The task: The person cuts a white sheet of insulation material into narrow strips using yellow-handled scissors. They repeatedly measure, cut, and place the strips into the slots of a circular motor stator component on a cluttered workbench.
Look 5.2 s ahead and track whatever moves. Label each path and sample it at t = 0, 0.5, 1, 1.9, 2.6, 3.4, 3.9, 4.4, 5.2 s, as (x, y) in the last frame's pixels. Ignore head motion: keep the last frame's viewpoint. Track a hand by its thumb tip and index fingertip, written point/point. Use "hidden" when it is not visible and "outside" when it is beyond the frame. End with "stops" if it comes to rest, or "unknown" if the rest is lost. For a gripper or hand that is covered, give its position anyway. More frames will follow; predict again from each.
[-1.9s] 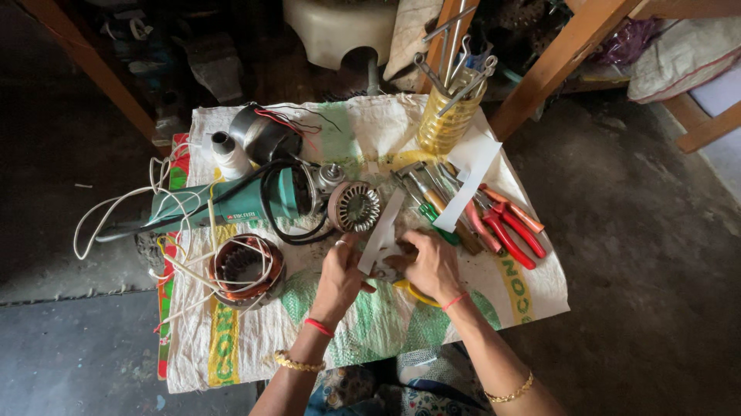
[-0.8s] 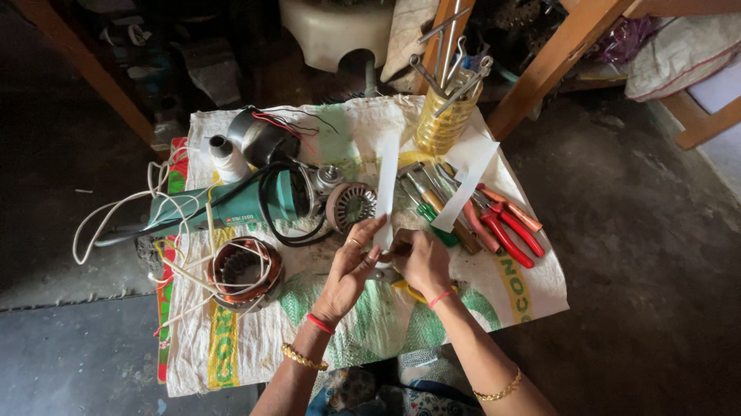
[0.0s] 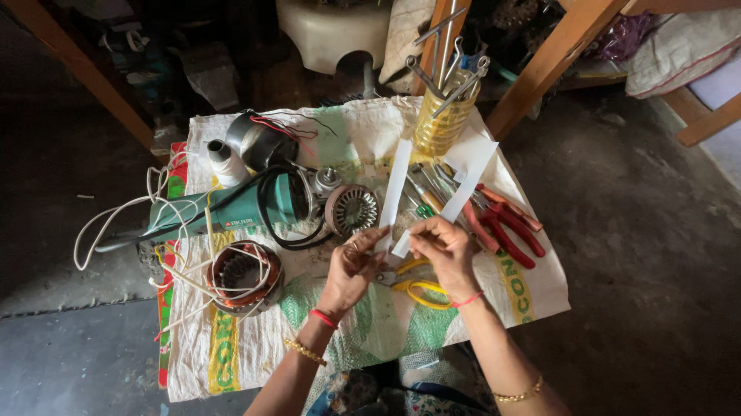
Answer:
long narrow white insulation strip: (395, 194) (399, 199) (402, 204) (407, 207) (423, 212) (422, 207) stops
small white insulation piece: (402, 245) (392, 248) (386, 249) (385, 252) (392, 247) (391, 250) stops
left hand: (384, 254)/(389, 231) (380, 250)/(385, 222) (377, 247)/(386, 231) (378, 251)/(387, 235) (379, 249)/(389, 238) (386, 251)/(392, 240) (384, 251)/(391, 243) stops
right hand: (413, 239)/(413, 234) (397, 241)/(404, 239) (391, 242)/(398, 240) (392, 242)/(403, 235) (402, 235)/(427, 206) (396, 240)/(411, 218) (404, 234)/(425, 205) (395, 242)/(424, 206) (393, 244)/(422, 207)

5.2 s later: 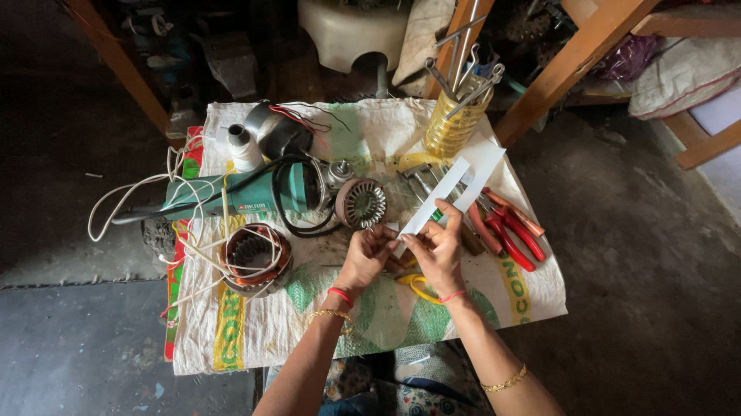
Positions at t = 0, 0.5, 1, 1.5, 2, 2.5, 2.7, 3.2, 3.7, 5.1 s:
yellow-handled scissors: (408, 277) (408, 277) (412, 274) (496, 301) (468, 291) (447, 284) (448, 285) (448, 289) (444, 289) (429, 262)
long narrow white insulation strip: (433, 202) (429, 202) (424, 201) (428, 200) (436, 210) (443, 217) (444, 219) (442, 222) (439, 232) (437, 208)
left hand: (396, 242)/(400, 240) (395, 242)/(393, 241) (388, 242)/(385, 239) (394, 240)/(394, 238) (396, 245)/(397, 244) (400, 251)/(401, 250) (400, 252)/(402, 252) (401, 253)/(402, 254) (401, 257)/(403, 257) (381, 238)/(381, 231)
right hand: (406, 235)/(435, 201) (430, 233)/(453, 208) (441, 283)/(417, 249) (513, 325)/(503, 290) (505, 311)/(482, 299) (453, 294)/(455, 294) (453, 295)/(455, 294) (455, 303)/(456, 298) (449, 302)/(453, 298) (450, 268)/(449, 262)

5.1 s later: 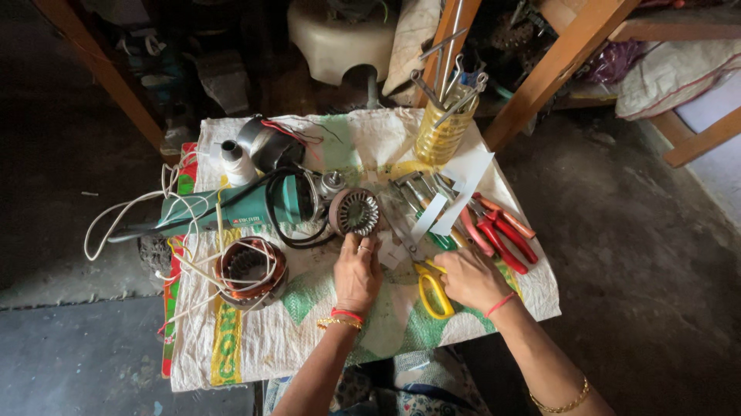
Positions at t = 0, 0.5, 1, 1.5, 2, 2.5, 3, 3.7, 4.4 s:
long narrow white insulation strip: (430, 216) (423, 211) (411, 208) (418, 203) (429, 218) (426, 219) stops
right hand: (445, 275)/(444, 270) (408, 239)/(414, 231) (396, 232)/(404, 225) (418, 220)/(420, 214) (423, 221)/(425, 213) (418, 222)/(419, 203) (396, 243)/(398, 231) (398, 234)/(402, 226) (398, 237)/(396, 236)

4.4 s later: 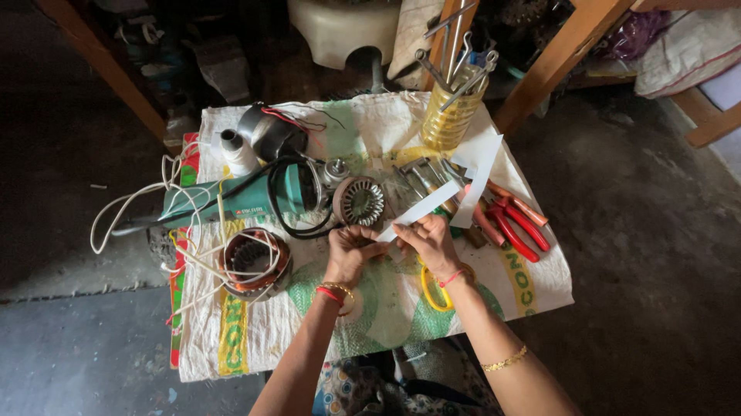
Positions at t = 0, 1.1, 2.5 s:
long narrow white insulation strip: (420, 209) (426, 215) (426, 223)

